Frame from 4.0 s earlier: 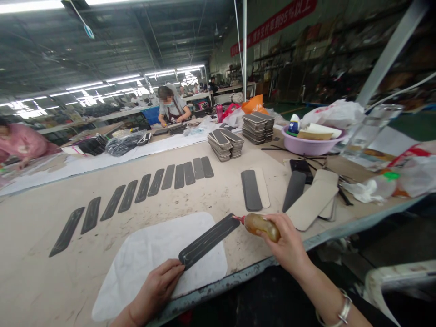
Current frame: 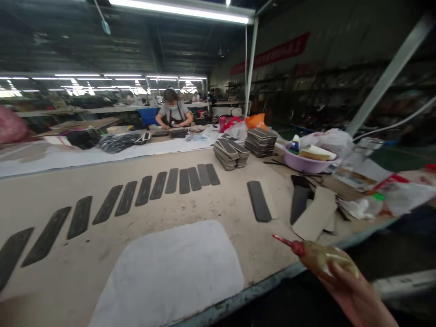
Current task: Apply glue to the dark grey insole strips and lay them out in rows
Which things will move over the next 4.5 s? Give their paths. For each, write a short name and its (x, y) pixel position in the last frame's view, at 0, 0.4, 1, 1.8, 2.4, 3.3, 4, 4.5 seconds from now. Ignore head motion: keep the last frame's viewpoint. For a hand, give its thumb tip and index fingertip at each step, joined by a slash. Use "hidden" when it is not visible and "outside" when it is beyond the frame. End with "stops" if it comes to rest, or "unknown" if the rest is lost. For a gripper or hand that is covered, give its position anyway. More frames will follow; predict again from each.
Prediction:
glue squeeze bottle with red nozzle: hidden (335, 264) (363, 273) (359, 273) (339, 277) (232, 273) (238, 261) (261, 240)
dark grey insole strip: (259, 201) (259, 201) (262, 198) (263, 198) (233, 239) (219, 246) stops

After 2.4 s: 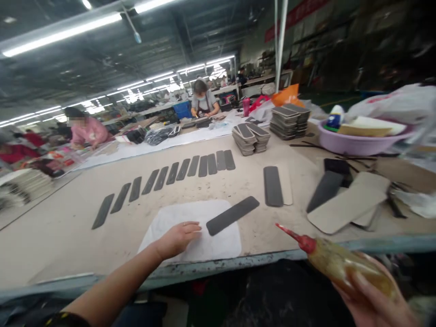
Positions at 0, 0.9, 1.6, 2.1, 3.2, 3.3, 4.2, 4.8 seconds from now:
glue squeeze bottle with red nozzle: (341, 265) (221, 237) (230, 231) (256, 218) (214, 242) (214, 245) (238, 241) (243, 232)
dark grey insole strip: (233, 215) (221, 220) stops
left hand: (191, 236)/(202, 238) (195, 248)/(202, 243) stops
right hand: (354, 274)/(357, 256) (226, 242)/(225, 231) (238, 235)/(234, 225) (259, 223)/(260, 213) (218, 246)/(216, 235) (220, 249)/(217, 238) (247, 247)/(241, 236) (252, 237)/(246, 226)

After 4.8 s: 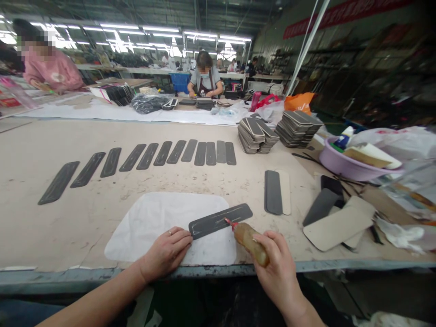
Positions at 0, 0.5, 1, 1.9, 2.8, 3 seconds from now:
glue squeeze bottle with red nozzle: (249, 242) (224, 252) (276, 225) (273, 244) (289, 240) (279, 240)
right hand: (258, 249)/(255, 236) (238, 262)/(228, 250) (279, 229)/(284, 220) (278, 249)/(279, 237) (290, 243)/(298, 235) (282, 244)/(287, 235)

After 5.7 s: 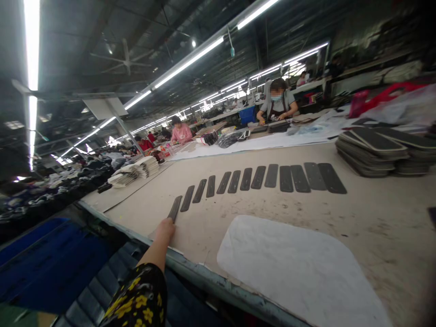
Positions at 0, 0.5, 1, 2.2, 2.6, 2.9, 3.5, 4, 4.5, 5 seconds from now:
dark grey insole strip: outside outside outside outside (399, 269) (354, 285) (359, 286) (355, 284) stops

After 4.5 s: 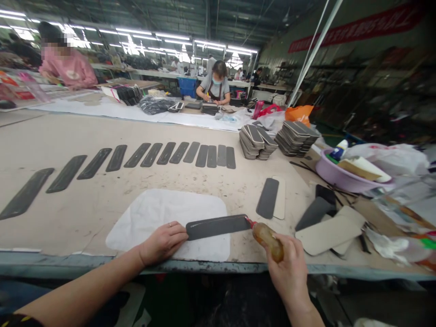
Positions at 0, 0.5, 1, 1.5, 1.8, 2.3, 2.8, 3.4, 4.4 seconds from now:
glue squeeze bottle with red nozzle: (267, 240) (224, 250) (212, 253) (234, 260) (264, 255) (215, 264) (251, 254) (251, 249) (278, 243)
dark grey insole strip: (218, 226) (218, 226) (218, 227) (218, 227) (218, 226) (219, 226) (219, 225) (224, 225) (230, 226)
right hand: (270, 245)/(275, 236) (230, 256)/(230, 244) (218, 258)/(217, 246) (238, 265)/(239, 254) (265, 260)/(271, 250) (223, 270)/(221, 257) (255, 259)/(259, 250) (258, 262)/(255, 247) (282, 250)/(285, 240)

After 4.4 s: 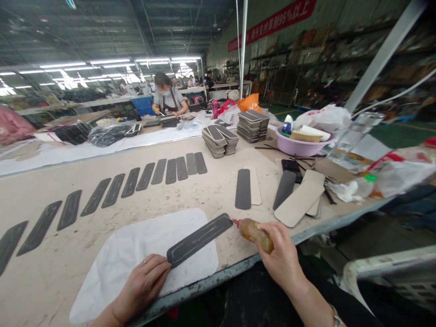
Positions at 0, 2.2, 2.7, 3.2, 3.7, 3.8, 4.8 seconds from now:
glue squeeze bottle with red nozzle: (255, 233) hidden hidden (321, 252) (333, 251) stops
dark grey insole strip: (200, 240) outside outside stops
left hand: (165, 271)/(172, 269) outside unknown

